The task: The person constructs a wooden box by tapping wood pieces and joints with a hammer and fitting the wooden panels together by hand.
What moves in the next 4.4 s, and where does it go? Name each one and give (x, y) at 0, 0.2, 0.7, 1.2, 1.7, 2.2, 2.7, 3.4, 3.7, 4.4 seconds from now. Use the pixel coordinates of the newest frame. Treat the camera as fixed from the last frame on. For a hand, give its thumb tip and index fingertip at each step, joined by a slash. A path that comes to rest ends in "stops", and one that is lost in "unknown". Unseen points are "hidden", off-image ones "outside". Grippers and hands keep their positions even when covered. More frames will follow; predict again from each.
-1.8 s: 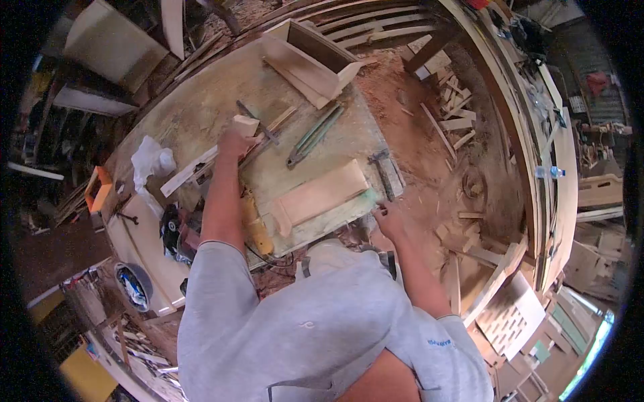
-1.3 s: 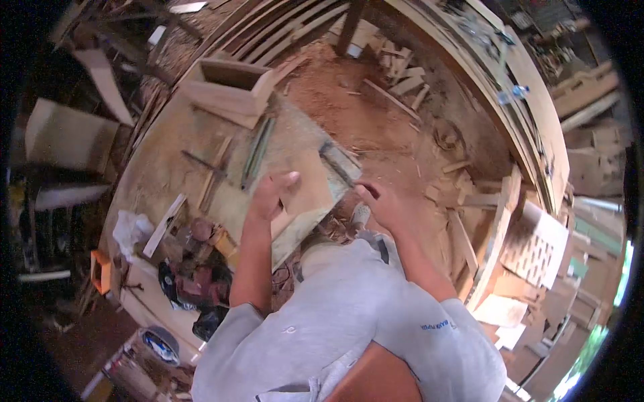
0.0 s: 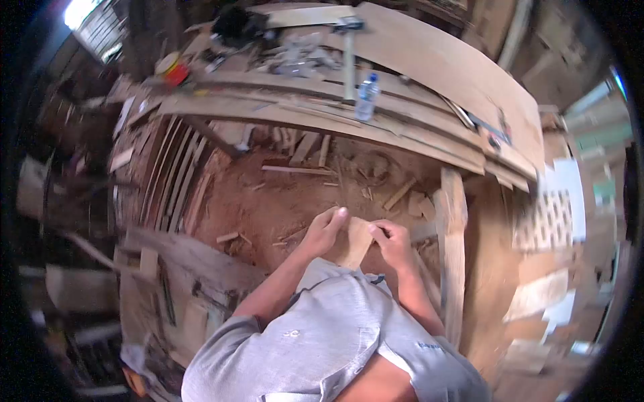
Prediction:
small square wooden block: (351, 242) (327, 221) (304, 305) (257, 339) (185, 327) (189, 325) (184, 335) (184, 335) (186, 335) (191, 328)
white plastic bag: (134, 358) (134, 358) (134, 358) (134, 358) (134, 358) (136, 355) (151, 351) (149, 354) (144, 353) (139, 356)
left hand: (343, 210)/(346, 220) (318, 190)/(320, 205) (283, 307)/(286, 307) (258, 357)/(259, 354) (153, 377)/(155, 377) (133, 351)/(138, 351) (141, 348)/(141, 349) (150, 354)/(149, 355) (142, 355)/(144, 357) (160, 312)/(161, 310)
right hand: (370, 229)/(370, 227) (345, 203)/(346, 204) (291, 285)/(294, 283) (245, 323)/(253, 323) (188, 322)/(192, 321) (193, 327)/(194, 322) (184, 334)/(184, 330) (183, 334)/(186, 331) (185, 334)/(188, 331) (191, 326)/(195, 323)

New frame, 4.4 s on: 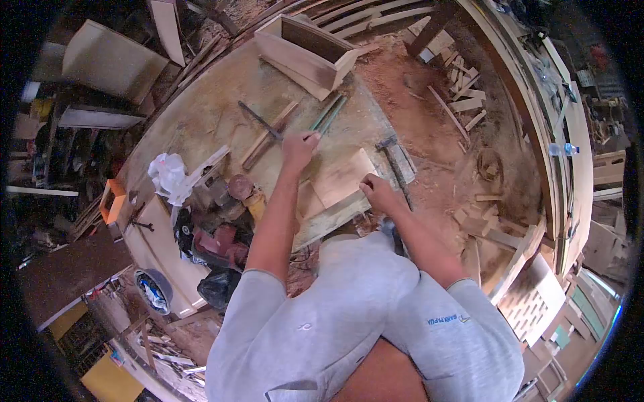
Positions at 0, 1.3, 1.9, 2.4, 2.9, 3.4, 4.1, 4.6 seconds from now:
claw hammer: (393, 164) (405, 159) (371, 166) (370, 168) (375, 170) (410, 173) (384, 203) (400, 181)
left hand: (317, 137)/(313, 135) (347, 164)/(341, 162) (348, 166)/(341, 159) (350, 165)/(337, 156) (349, 167)/(340, 157) (330, 139)/(329, 139) (350, 174)/(345, 171) (354, 173)/(348, 171)
right hand: (362, 185)/(364, 184) (419, 186)/(424, 182) (399, 187)/(403, 182) (395, 187)/(401, 184) (399, 190)/(405, 186) (427, 197)/(430, 194) (408, 216)/(412, 211) (417, 201)/(419, 198)

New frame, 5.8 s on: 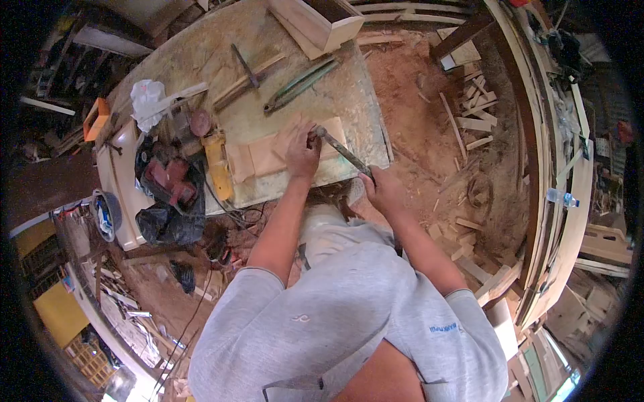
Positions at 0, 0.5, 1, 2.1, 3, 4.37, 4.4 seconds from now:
small square wooden block: (293, 141) (303, 146) (323, 140) stops
claw hammer: (340, 149) (363, 107) (362, 109) (365, 106) (378, 144) (408, 155) (410, 156)
left hand: (320, 136)/(312, 122) (314, 160)/(292, 129) (342, 150)/(323, 101) (342, 146)/(335, 113) (343, 149)/(340, 117) stops
right hand: (362, 177)/(371, 174) (373, 142)/(379, 124) (355, 155)/(359, 140) (376, 140)/(388, 135) (380, 176)/(370, 185) (393, 188)/(381, 199) (393, 188)/(381, 199)

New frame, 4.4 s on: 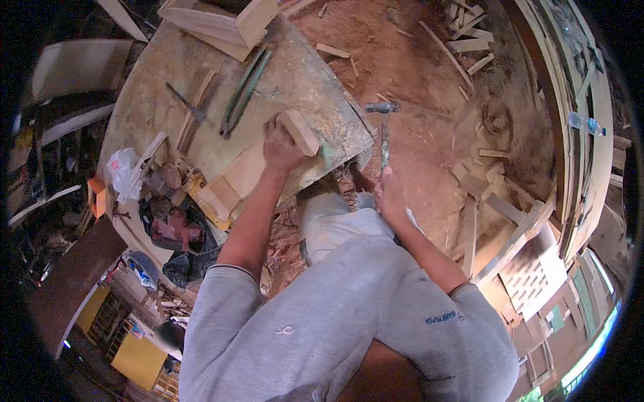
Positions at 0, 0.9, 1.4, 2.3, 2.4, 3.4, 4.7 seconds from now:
claw hammer: (384, 136) (367, 138) (342, 154) (346, 141) (356, 127) (332, 125) (349, 114)
left hand: (310, 142)/(293, 115) (309, 144)/(291, 120) (311, 143)/(291, 116) (315, 153)/(289, 117) stops
right hand: (381, 171)/(373, 184) (372, 174)/(367, 183) (358, 183)/(359, 191) (361, 171)/(359, 180) (366, 160)/(362, 171) (348, 157)/(348, 165) (352, 152)/(350, 161)

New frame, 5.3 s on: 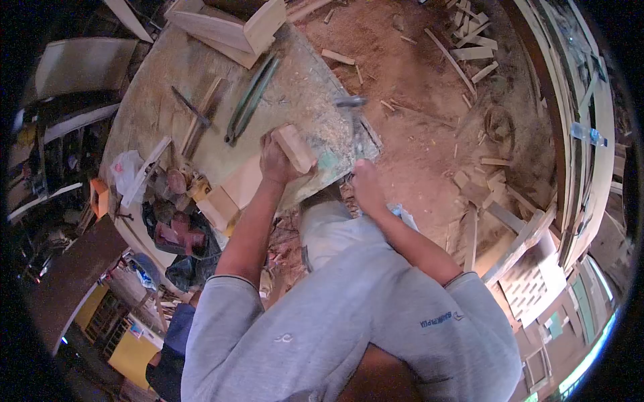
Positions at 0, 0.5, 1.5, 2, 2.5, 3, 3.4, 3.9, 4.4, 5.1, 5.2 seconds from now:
small square wooden block: (296, 149) (295, 148) (292, 150) (291, 150) (289, 150) (288, 152) (287, 151) (285, 151) (283, 156) (285, 152) (280, 172)
long wooden panel with end piece: (245, 182) (245, 182) (245, 182) (245, 182) (245, 182) (245, 182) (245, 182) (245, 182) (244, 188) (236, 192) (239, 194)
claw hammer: (356, 127) (336, 131) (322, 141) (338, 130) (319, 140) (317, 146) (335, 161) (315, 149) (334, 140) (279, 166) (279, 166)
left hand: (312, 164)/(294, 132) (312, 164)/(293, 132) (311, 164)/(292, 132) (308, 167)/(285, 132) (308, 167)/(286, 133) (306, 165)/(284, 131) (308, 165)/(283, 133) (309, 165)/(276, 134) (293, 177)/(251, 152) (206, 225)/(193, 222) (213, 237)/(199, 234)
right hand: (356, 167)/(357, 170) (350, 167)/(347, 176) (339, 174)/(341, 172) (341, 170)/(341, 169) (336, 169)/(338, 177) (337, 172)/(341, 176) (351, 189)/(353, 199) (336, 170)/(340, 179) (373, 160)/(382, 149) (277, 172)/(282, 154) (292, 190)/(297, 172)

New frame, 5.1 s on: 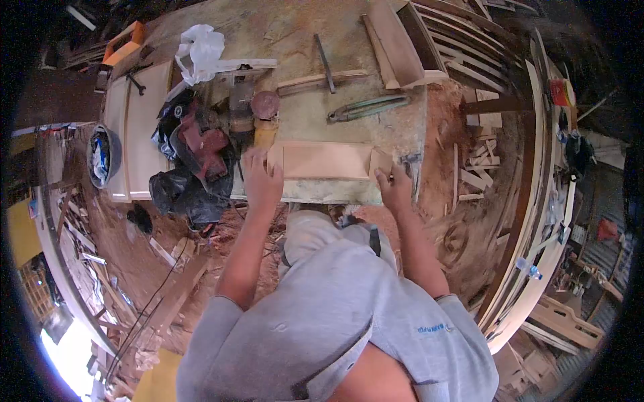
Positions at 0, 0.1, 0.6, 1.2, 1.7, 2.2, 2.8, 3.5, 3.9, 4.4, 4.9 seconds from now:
small square wooden block: (380, 164) (383, 176) (376, 206) (392, 194) (398, 186) (394, 187) (400, 179) (393, 153) stops
long wooden panel with end piece: (324, 161) (327, 164) (327, 187) (346, 171) (346, 168) (346, 168) (351, 156) stops
left hand: (277, 166)/(265, 152) (277, 182)/(265, 168) (282, 219)/(271, 202) (298, 198)/(288, 179) (305, 189)/(288, 176) (299, 199)/(285, 190) (299, 180)/(287, 181) (289, 162)/(276, 149) (350, 195)/(345, 177) (396, 158)/(386, 150) (393, 135)/(394, 131)
right hand: (377, 173)/(383, 164) (378, 193)/(386, 183) (369, 221)/(375, 209) (384, 210)/(395, 200) (387, 187)/(409, 165) (387, 188)/(400, 174) (398, 174)/(412, 164) (409, 144)/(405, 147) (396, 133)/(395, 133) (413, 144)/(409, 140) (412, 143)/(409, 138)

